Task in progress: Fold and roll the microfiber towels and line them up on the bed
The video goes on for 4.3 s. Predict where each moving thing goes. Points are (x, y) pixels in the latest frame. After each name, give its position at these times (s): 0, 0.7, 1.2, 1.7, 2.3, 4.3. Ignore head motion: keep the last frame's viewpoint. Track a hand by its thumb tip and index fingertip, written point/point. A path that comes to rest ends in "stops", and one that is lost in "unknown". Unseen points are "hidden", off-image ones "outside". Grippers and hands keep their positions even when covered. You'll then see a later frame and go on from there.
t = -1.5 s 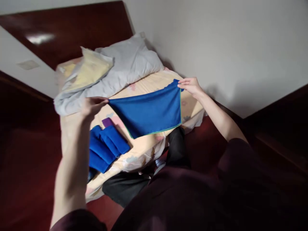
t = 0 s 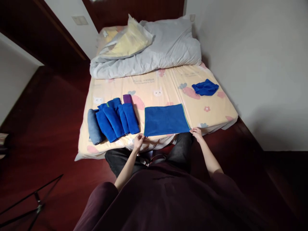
left hand: (148, 134)/(145, 136) (148, 121)/(145, 117) (147, 113)/(148, 110) unknown
right hand: (188, 130)/(193, 130) (183, 117)/(186, 118) unknown

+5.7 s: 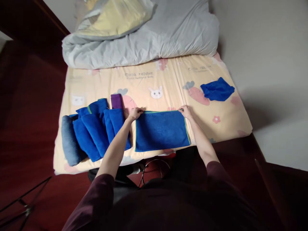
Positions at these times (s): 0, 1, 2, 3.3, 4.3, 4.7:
blue towel with green trim: (161, 130) (162, 130) (162, 129) (161, 124) stops
left hand: (143, 113)/(144, 112) (156, 110)/(160, 108) (138, 112)/(139, 112) (155, 127)/(154, 119) (140, 142)/(145, 138) (138, 144)/(143, 140)
right hand: (179, 111)/(178, 110) (181, 108)/(179, 108) (183, 110)/(182, 110) (166, 127)/(167, 119) (183, 139)/(177, 134) (187, 139)/(182, 137)

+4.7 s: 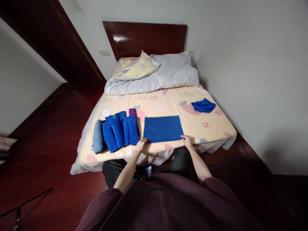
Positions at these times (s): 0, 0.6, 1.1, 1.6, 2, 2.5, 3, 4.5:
right hand: (183, 139)/(180, 138) (184, 140)/(181, 138) (182, 135)/(182, 136) (183, 134)/(187, 139) (183, 134)/(185, 138) (183, 134)/(183, 136) (184, 135)/(183, 132) (181, 135)/(180, 134)

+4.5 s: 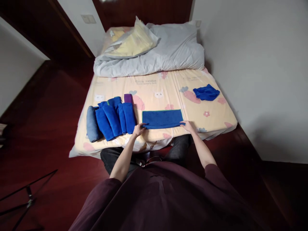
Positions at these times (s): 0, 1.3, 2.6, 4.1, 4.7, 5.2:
blue towel with green trim: (163, 119) (163, 122) (163, 123) (163, 125) stops

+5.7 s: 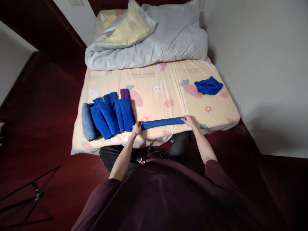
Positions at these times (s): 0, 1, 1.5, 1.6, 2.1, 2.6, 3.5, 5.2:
blue towel with green trim: (163, 123) (161, 122) (160, 119) (160, 115) (146, 105) (136, 108) (134, 108) (138, 107)
left hand: (141, 124)/(142, 122) (157, 129)/(157, 129) (153, 111)/(152, 113) (154, 108)/(152, 108) (147, 102)/(147, 98) (136, 107)/(135, 102) (133, 106)/(132, 102) (167, 124)/(168, 122)
right hand: (179, 118)/(181, 119) (172, 121)/(171, 118) (172, 125)/(170, 119) (171, 124)/(170, 120) (145, 119)/(148, 115) (128, 117)/(130, 115) (128, 118)/(132, 116) unknown

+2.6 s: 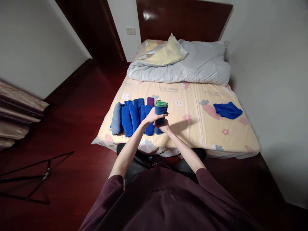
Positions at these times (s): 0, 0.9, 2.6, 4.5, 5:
long plain blue towel: (228, 110) (228, 110) (228, 110) (212, 172) (212, 157)
left hand: (167, 115)/(166, 111) (164, 114)/(163, 110) (183, 137)/(184, 135) (185, 151)/(188, 151) (156, 134)/(156, 134)

